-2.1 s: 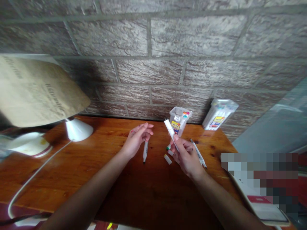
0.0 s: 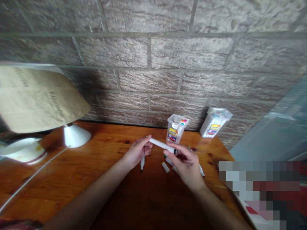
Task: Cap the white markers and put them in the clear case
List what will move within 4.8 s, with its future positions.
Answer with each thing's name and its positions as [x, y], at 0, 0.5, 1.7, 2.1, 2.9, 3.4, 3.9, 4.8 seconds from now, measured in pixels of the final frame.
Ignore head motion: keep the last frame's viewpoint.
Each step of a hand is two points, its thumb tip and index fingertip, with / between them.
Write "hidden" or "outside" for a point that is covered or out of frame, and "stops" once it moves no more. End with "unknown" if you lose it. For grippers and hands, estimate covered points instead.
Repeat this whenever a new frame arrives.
white marker with black ends: [162, 145] [156, 148] [155, 142] [154, 142] [157, 154] [192, 99] [182, 115] hidden
left hand: [153, 137]/[150, 145] [152, 147]/[153, 141] [150, 139]/[154, 132] [151, 139]/[153, 133] [158, 146]/[163, 145] [152, 140]/[153, 147] [147, 137]/[144, 137] [150, 152]/[140, 156]
right hand: [165, 155]/[165, 145] [162, 155]/[162, 151] [167, 150]/[166, 163] [167, 150]/[166, 164] [155, 165]/[156, 168] [181, 103]/[181, 104] [180, 111]/[181, 116] unknown

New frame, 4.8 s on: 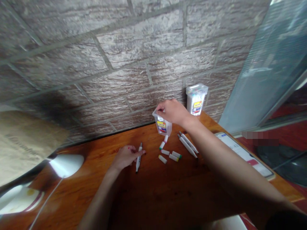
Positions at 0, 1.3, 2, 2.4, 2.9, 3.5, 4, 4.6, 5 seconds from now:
white marker with green ends: [139, 158] [137, 143] [138, 148] [146, 156] [145, 156] [146, 156] [148, 157] [150, 154] [152, 148]
white cap with green end: [162, 146] [162, 146] [152, 132] [160, 132] [158, 133] [160, 133] [159, 137] [157, 142] [157, 143]
left hand: [146, 151]/[138, 157] [135, 135]/[136, 137] [138, 140]/[141, 138] [146, 150]/[149, 146] [147, 152]/[150, 148] [152, 154]/[151, 150] [155, 154]/[153, 150] stops

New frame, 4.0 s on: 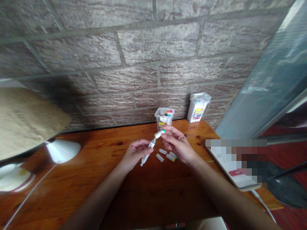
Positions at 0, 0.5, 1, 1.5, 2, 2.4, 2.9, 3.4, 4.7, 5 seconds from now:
white marker with green ends: [148, 151] [151, 148] [154, 143] [155, 143] [166, 135] [178, 139] [171, 143] [154, 134] [145, 135] [146, 142]
white cap with green end: [160, 134] [158, 138] [158, 139] [158, 131] [170, 119] [183, 127] [175, 131] [154, 120] [136, 126] [135, 137]
white cap with green end: [173, 155] [173, 155] [173, 155] [173, 155] [173, 155] [173, 155] [173, 155] [173, 155] [158, 149] hidden
left hand: [154, 149]/[152, 146] [156, 150]/[153, 146] [156, 149]/[154, 145] [158, 148]/[160, 152] [157, 145]/[159, 152] [149, 136]/[153, 146] [158, 145]/[160, 152] [156, 145]/[156, 142] [152, 143]/[154, 137] [156, 146]/[158, 142]
right hand: [163, 135]/[162, 129] [155, 146]/[155, 143] [154, 149]/[153, 140] [158, 138]/[158, 128] [168, 128]/[166, 123] [186, 116]/[181, 134] [177, 122]/[172, 135] [166, 134]/[165, 141] [154, 147]/[152, 146] [154, 141]/[151, 148]

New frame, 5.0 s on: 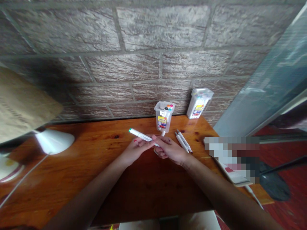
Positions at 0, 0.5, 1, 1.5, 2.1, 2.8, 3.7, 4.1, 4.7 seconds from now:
white marker with green ends: [145, 137] [149, 138] [149, 139] [162, 130] [163, 127] [159, 131] [161, 129] [159, 131] [158, 130]
white cap with green end: [133, 132] [140, 133] [140, 135] [155, 115] [167, 115] [171, 117] [173, 122] [175, 125] [175, 125]
white cap with green end: hidden hidden hidden [168, 145] [159, 141] [148, 145] hidden hidden hidden
left hand: [155, 142]/[157, 138] [145, 132]/[149, 134] [146, 134]/[151, 134] [140, 127]/[149, 131] [138, 128]/[144, 132] [145, 131]/[150, 137] [150, 136]/[153, 142] [145, 131]/[149, 134] [143, 130]/[146, 133]
right hand: [153, 137]/[150, 144] [153, 138]/[150, 146] [152, 140]/[154, 149] [161, 129]/[158, 136] [161, 134]/[161, 131] [161, 133]/[160, 128] [159, 134]/[158, 128] [160, 131]/[159, 127] [161, 130]/[160, 130]

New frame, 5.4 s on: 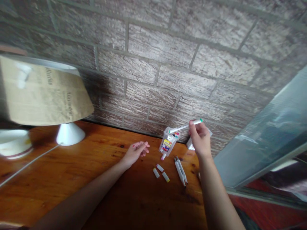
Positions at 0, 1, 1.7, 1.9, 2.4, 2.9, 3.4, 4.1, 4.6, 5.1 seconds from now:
white marker with green ends: [186, 126] [173, 134] stops
white dual-tip marker: [180, 172] [180, 172] [180, 172] [180, 173] [170, 167] [161, 165] [154, 152] [152, 151] [153, 153] [152, 164]
white dual-tip marker: [182, 171] [182, 171] [182, 171] [182, 171] [182, 171] [182, 171] [182, 171] [176, 169] stops
left hand: [149, 143]/[149, 147] [152, 147]/[150, 151] [152, 148]/[150, 151] [152, 148]/[150, 152] [160, 157]/[158, 160] [163, 166]/[163, 164] [155, 151]/[155, 150] [154, 151]/[153, 150] [156, 153]/[153, 152] [158, 163]/[155, 157]
right hand: [191, 123]/[190, 125] [173, 130]/[171, 134] [176, 164]/[179, 162] [176, 165]/[178, 167] [170, 158]/[168, 162] [165, 159]/[163, 161] [167, 160]/[164, 159] [176, 166]/[174, 159] [178, 165]/[174, 160] [176, 161]/[172, 156]

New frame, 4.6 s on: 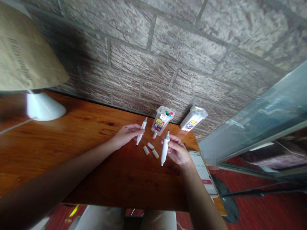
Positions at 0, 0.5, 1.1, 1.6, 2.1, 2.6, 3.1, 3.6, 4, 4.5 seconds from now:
white dual-tip marker: [141, 131] [141, 142] [137, 144] [132, 148] stops
white dual-tip marker: [165, 149] [163, 148] [148, 142] [143, 127] [140, 126] [138, 125] [137, 122] [137, 123] [143, 127] [148, 138]
white cap with pink end: [155, 135] [155, 135] [155, 135] [155, 135] [153, 135] [153, 136] [149, 141] [148, 142] [148, 140] [154, 150]
left hand: [145, 131]/[143, 131] [147, 141]/[145, 136] [150, 141]/[150, 143] [143, 129]/[146, 126] [140, 126]/[139, 123] [140, 124]/[138, 122] [138, 123]/[137, 121] [139, 123]/[138, 122] [144, 131]/[145, 127] [149, 141]/[153, 135]
right hand: [167, 143]/[164, 138] [165, 139]/[162, 134] [156, 138]/[155, 134] [160, 140]/[154, 133] [153, 137]/[151, 133] [154, 139]/[152, 133] [149, 146]/[148, 139] [150, 146]/[148, 139] [148, 145]/[147, 139] [151, 139]/[150, 146]

